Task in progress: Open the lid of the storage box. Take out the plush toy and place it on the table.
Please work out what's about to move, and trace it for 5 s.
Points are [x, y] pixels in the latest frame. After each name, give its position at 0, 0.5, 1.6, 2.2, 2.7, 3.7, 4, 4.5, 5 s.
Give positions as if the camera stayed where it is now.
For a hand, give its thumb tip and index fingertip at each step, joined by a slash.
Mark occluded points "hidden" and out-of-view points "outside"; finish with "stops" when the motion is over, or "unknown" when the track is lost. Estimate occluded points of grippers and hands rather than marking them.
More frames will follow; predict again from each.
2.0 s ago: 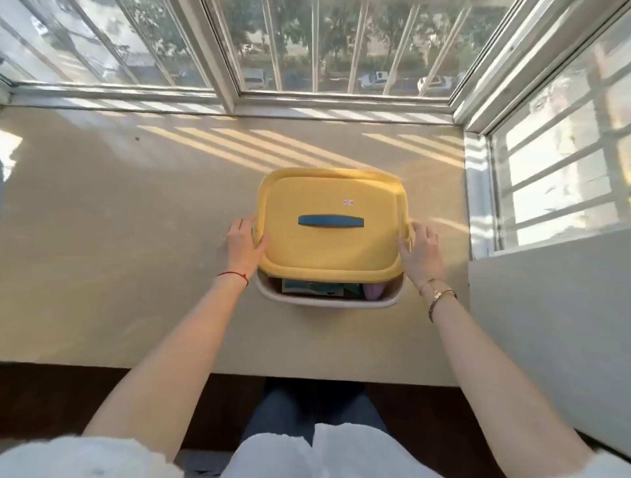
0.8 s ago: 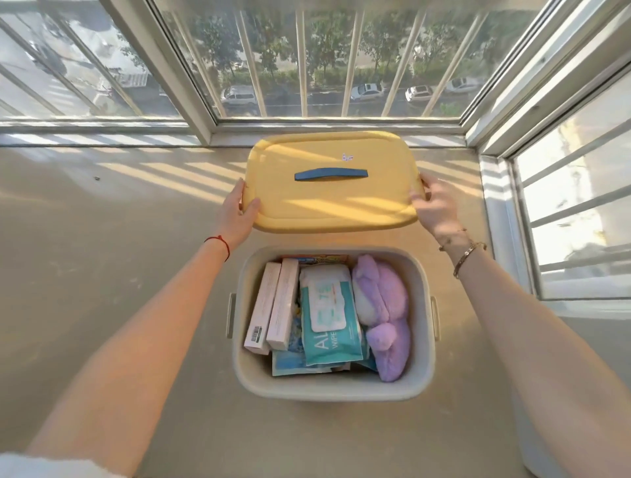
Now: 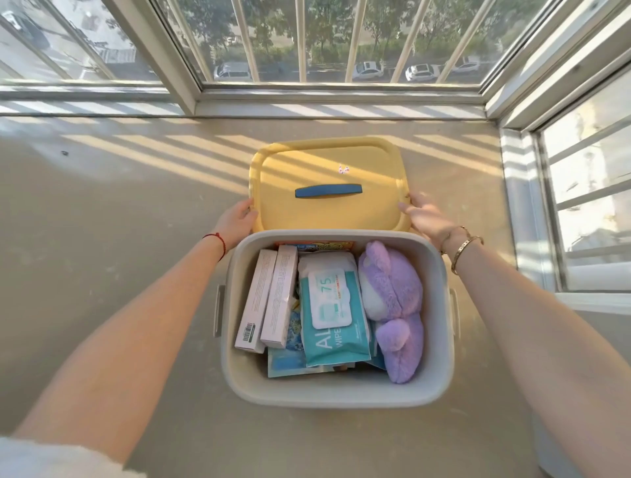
purple plush bear: [392, 307] [392, 307] [391, 337] [215, 394] outside outside stops
left hand: [256, 211]/[256, 199] [287, 256]/[288, 239] [352, 351]/[333, 313] [166, 453]/[160, 385] outside outside outside outside [136, 379]/[134, 346]
right hand: [396, 204]/[398, 196] [427, 254]/[433, 236] [404, 349]/[432, 304] [204, 426]/[242, 346] outside outside outside [48, 330]/[58, 300] [284, 379]/[297, 347]

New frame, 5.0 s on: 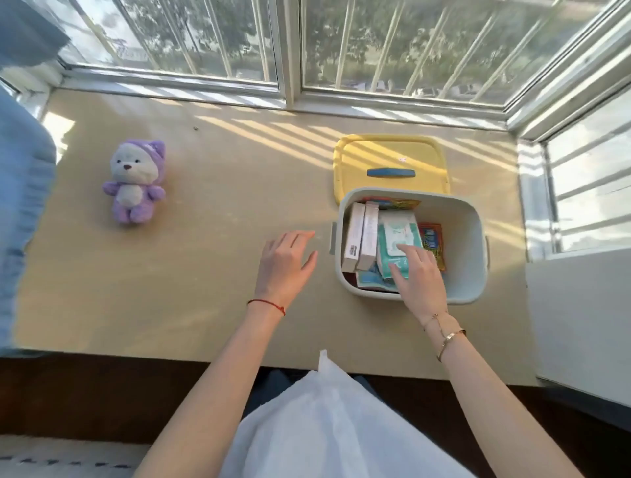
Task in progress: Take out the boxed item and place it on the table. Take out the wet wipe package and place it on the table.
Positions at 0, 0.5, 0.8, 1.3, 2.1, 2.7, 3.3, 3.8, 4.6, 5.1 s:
pair of white cartons: [361, 237] [361, 237] [363, 233] [369, 223] [273, 210] [191, 169] [205, 185] [202, 185] stops
left hand: [312, 254]/[309, 236] [357, 264]/[350, 245] [356, 264]/[344, 248] [366, 258]/[355, 240] [250, 253]/[235, 225] [168, 200]/[164, 179] [185, 204]/[187, 192] [177, 198]/[184, 191] [145, 239]/[148, 219] [268, 278]/[271, 256]
right hand: [393, 265]/[399, 249] [389, 241]/[397, 229] [370, 239]/[379, 233] [371, 238]/[376, 232] [299, 228]/[310, 201] [202, 178]/[211, 166] [209, 195]/[213, 195] [205, 192]/[214, 191] [251, 255]/[259, 237] [390, 296]/[401, 276]

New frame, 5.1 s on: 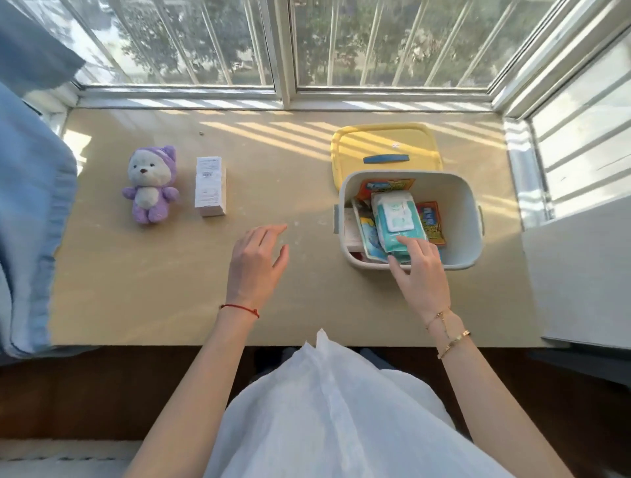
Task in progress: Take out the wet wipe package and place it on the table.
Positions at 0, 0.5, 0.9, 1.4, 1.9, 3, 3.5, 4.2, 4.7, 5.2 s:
teal wet wipe pack: [398, 223] [398, 223] [398, 223] [398, 220] [351, 193] [260, 188] stops
left hand: [281, 248]/[282, 228] [378, 224]/[374, 210] [386, 222]/[373, 212] [393, 224]/[383, 215] [337, 203]/[324, 188] [244, 197]/[239, 183] [242, 199]/[238, 185] [291, 212]/[289, 199] [386, 211]/[382, 198] [399, 228]/[389, 218]
right hand: [391, 258]/[400, 239] [435, 220]/[441, 208] [414, 220]/[422, 215] [414, 217]/[413, 214] [369, 198]/[371, 186] [271, 194]/[273, 189] [278, 191]/[283, 183] [383, 224]/[388, 213] [429, 221]/[435, 211] [416, 226]/[423, 225]

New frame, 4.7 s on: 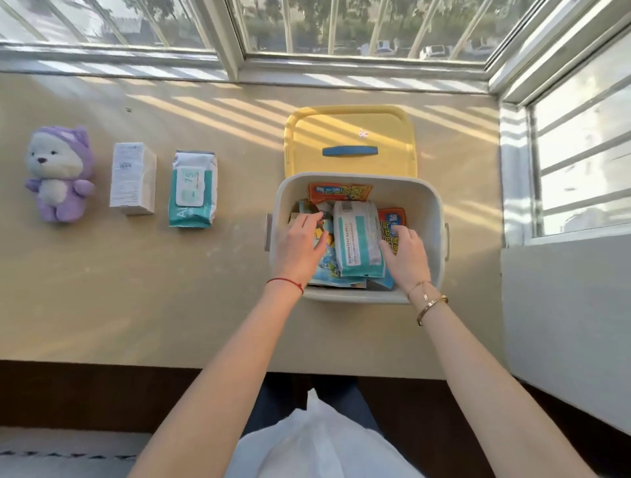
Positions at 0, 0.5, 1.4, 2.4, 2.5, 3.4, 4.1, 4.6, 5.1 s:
teal wet wipe pack: [358, 239] [358, 239] [332, 228] [172, 214] [167, 213] [181, 182] stops
left hand: [323, 231]/[321, 212] [349, 245]/[340, 230] [320, 247]/[302, 220] [143, 222]/[153, 211] [134, 218]/[146, 202] [161, 185]/[161, 171] [139, 192]/[141, 177] [173, 236]/[176, 218] [294, 248]/[294, 232]
right hand: [382, 241]/[394, 227] [371, 241]/[383, 239] [345, 238]/[356, 222] [168, 214]/[192, 208] [163, 214]/[191, 203] [188, 190]/[202, 167] [196, 201]/[204, 181] [298, 258]/[306, 243] [370, 257]/[378, 245]

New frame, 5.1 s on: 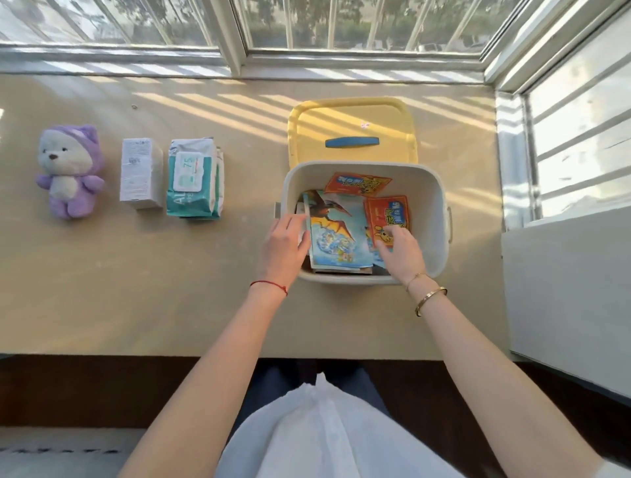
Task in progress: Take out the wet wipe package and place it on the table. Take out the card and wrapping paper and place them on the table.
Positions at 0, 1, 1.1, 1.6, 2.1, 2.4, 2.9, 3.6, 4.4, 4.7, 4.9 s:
blue pterosaur picture cards: [338, 231] [343, 224] [345, 220] [290, 204] [139, 228] [77, 244] [71, 263] [79, 272] stops
left hand: [304, 232]/[304, 217] [318, 242]/[312, 223] [315, 239]/[312, 219] [256, 236]/[248, 209] [96, 264]/[81, 229] [32, 274]/[23, 244] [32, 284]/[30, 261] [26, 284]/[25, 267] [60, 281]/[63, 263] [184, 265]/[188, 246] [256, 249]/[259, 231]
right hand: [377, 240]/[384, 229] [366, 251]/[370, 242] [365, 249]/[370, 240] [325, 233]/[331, 215] [166, 252]/[173, 237] [96, 265]/[105, 256] [78, 277]/[90, 271] [88, 278]/[103, 269] [197, 292]/[204, 274] [320, 279]/[327, 264] [364, 265]/[370, 249]

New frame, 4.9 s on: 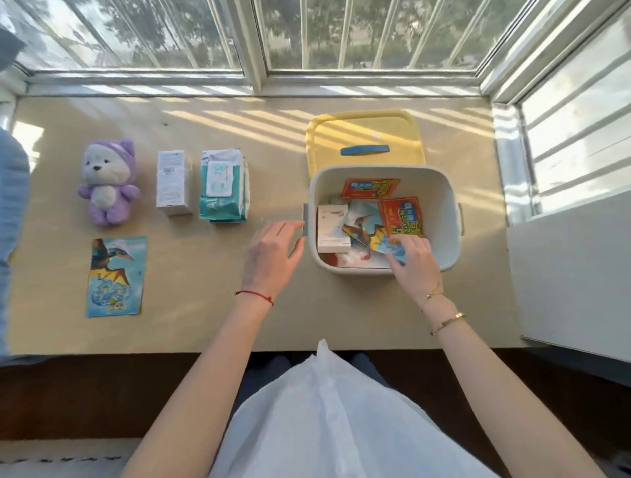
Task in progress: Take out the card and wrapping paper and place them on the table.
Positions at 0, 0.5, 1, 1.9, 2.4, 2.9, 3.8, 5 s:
blue pterosaur picture card: [371, 231] [371, 231] [372, 227] [365, 217] [296, 217] [126, 250] [80, 269] [114, 271]
left hand: [298, 239]/[300, 224] [351, 220]/[347, 209] [355, 227]/[351, 219] [352, 249]/[335, 220] [262, 238]/[252, 224] [108, 266]/[104, 257] [68, 289]/[65, 275] [285, 242]/[287, 230]
right hand: [390, 254]/[394, 240] [379, 242]/[381, 228] [381, 245]/[385, 231] [380, 233]/[390, 224] [328, 222]/[330, 206] [170, 244]/[178, 237] [127, 269]/[137, 257] [393, 250]/[397, 239]

